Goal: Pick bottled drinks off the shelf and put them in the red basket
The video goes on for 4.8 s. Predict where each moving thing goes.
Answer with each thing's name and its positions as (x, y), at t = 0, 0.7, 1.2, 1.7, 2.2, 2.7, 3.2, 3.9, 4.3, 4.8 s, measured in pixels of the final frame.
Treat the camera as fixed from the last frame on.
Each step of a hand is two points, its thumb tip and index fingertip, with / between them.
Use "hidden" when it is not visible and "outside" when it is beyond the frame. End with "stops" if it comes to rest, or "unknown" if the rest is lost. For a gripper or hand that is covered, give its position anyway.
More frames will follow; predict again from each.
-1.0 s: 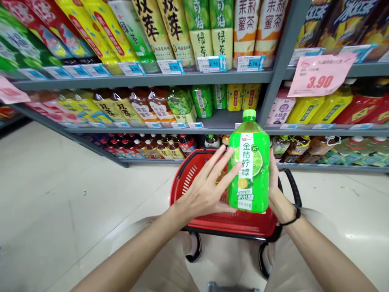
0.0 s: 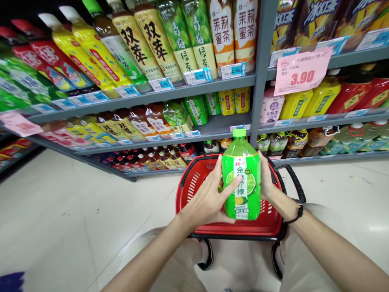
bright green kumquat lemon bottle: (241, 177) (229, 173) (229, 178) (216, 178) (210, 180) (211, 180) (210, 180) (212, 181) stops
left hand: (237, 220)/(241, 178) (231, 191)/(214, 152) (231, 189)/(219, 154) (203, 163)/(207, 160) (187, 159)/(209, 162) (187, 160)/(203, 160) (187, 159)/(204, 161) (191, 159)/(210, 157) (192, 160)/(210, 159) (196, 159)/(212, 156)
right hand: (257, 148)/(233, 151) (225, 173)/(231, 158) (222, 183)/(235, 160) (233, 167)/(216, 171) (209, 195)/(216, 184) (211, 199)/(218, 182) (211, 198)/(217, 184) (212, 195)/(217, 183) (214, 191)/(218, 184) (218, 189)/(219, 179)

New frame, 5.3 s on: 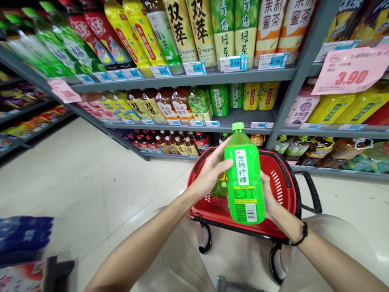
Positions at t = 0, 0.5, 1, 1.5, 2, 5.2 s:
bright green kumquat lemon bottle: (244, 176) (245, 176) (245, 177) (244, 176) (244, 175) (238, 191)
left hand: (234, 159)/(236, 140) (237, 158)/(238, 141) (235, 154)/(233, 145) (235, 154)/(232, 145) (234, 155)/(232, 143) (244, 185)/(241, 181)
right hand: (255, 166)/(231, 177) (257, 166)/(231, 184) (256, 166)/(228, 187) (258, 163)/(231, 180) (255, 166)/(232, 181) (269, 185)/(265, 182)

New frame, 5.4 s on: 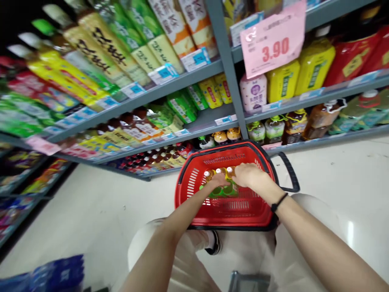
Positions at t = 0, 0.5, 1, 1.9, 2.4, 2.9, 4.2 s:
bright green kumquat lemon bottle: (182, 107) (182, 107) (184, 109) (190, 116) (177, 174) (194, 179) (190, 191)
left hand: (231, 183)/(227, 183) (183, 112)/(184, 112) unknown
right hand: (234, 179)/(236, 176) (228, 185)/(232, 185) (225, 193)/(227, 189) (227, 174)/(230, 174) (206, 168)/(207, 172) (193, 177)/(197, 182) (183, 205)/(190, 193)

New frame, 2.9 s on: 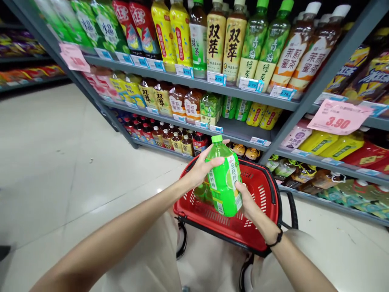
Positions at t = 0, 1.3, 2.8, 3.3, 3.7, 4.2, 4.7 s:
bright green kumquat lemon bottle: (224, 178) (223, 185) (222, 174) (227, 190) (227, 192) (226, 189) (216, 166)
left hand: (225, 160)/(228, 142) (230, 157)/(237, 165) (230, 158)/(230, 158) (232, 166)/(236, 168) (230, 165)/(235, 168) (228, 157)/(232, 162) (205, 139)/(213, 145)
right hand: (231, 177)/(222, 182) (230, 199)/(221, 190) (230, 190)/(237, 176) (242, 186)/(224, 187) (241, 182)/(223, 191) (237, 178)/(225, 185) (230, 178)/(227, 175)

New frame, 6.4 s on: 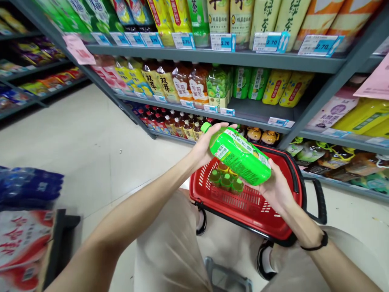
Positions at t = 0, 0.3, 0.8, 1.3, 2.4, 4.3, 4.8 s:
bright green kumquat lemon bottle: (238, 155) (239, 156) (238, 154) (236, 155) (257, 163) (256, 192) (256, 192)
left hand: (223, 123)/(229, 125) (224, 125)/(232, 125) (222, 124)/(226, 133) (220, 127)/(226, 133) (240, 150)/(225, 155) unknown
right hand: (268, 156)/(254, 154) (264, 161)/(244, 171) (262, 164)/(246, 196) (261, 160)/(235, 180) (289, 149)/(271, 158) (266, 181)/(266, 183) (255, 180)/(257, 179)

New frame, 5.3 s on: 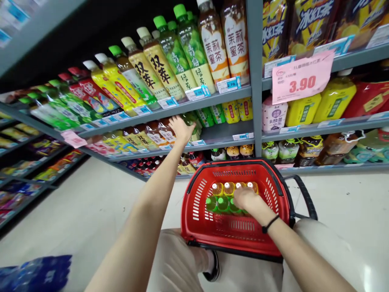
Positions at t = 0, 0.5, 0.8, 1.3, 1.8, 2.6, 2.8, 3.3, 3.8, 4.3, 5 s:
green plum tea bottle with cream label: (192, 127) (195, 125) (189, 130) (199, 194) (191, 205) (170, 219) (192, 214) (193, 215) (192, 213) (193, 196) (195, 197)
left hand: (194, 123)/(177, 115) (202, 129)/(194, 115) (195, 129)/(179, 112) (191, 168)/(196, 166) (186, 174)/(197, 174) (189, 205)/(203, 206) (190, 205)/(205, 204) (192, 203)/(206, 205) (194, 196)/(206, 195) (184, 166)/(195, 168) (184, 166)/(196, 167)
right hand: (232, 203)/(235, 198) (236, 203)/(238, 200) (229, 182)/(228, 187) (211, 184)/(203, 201) (200, 213)/(208, 202) unknown

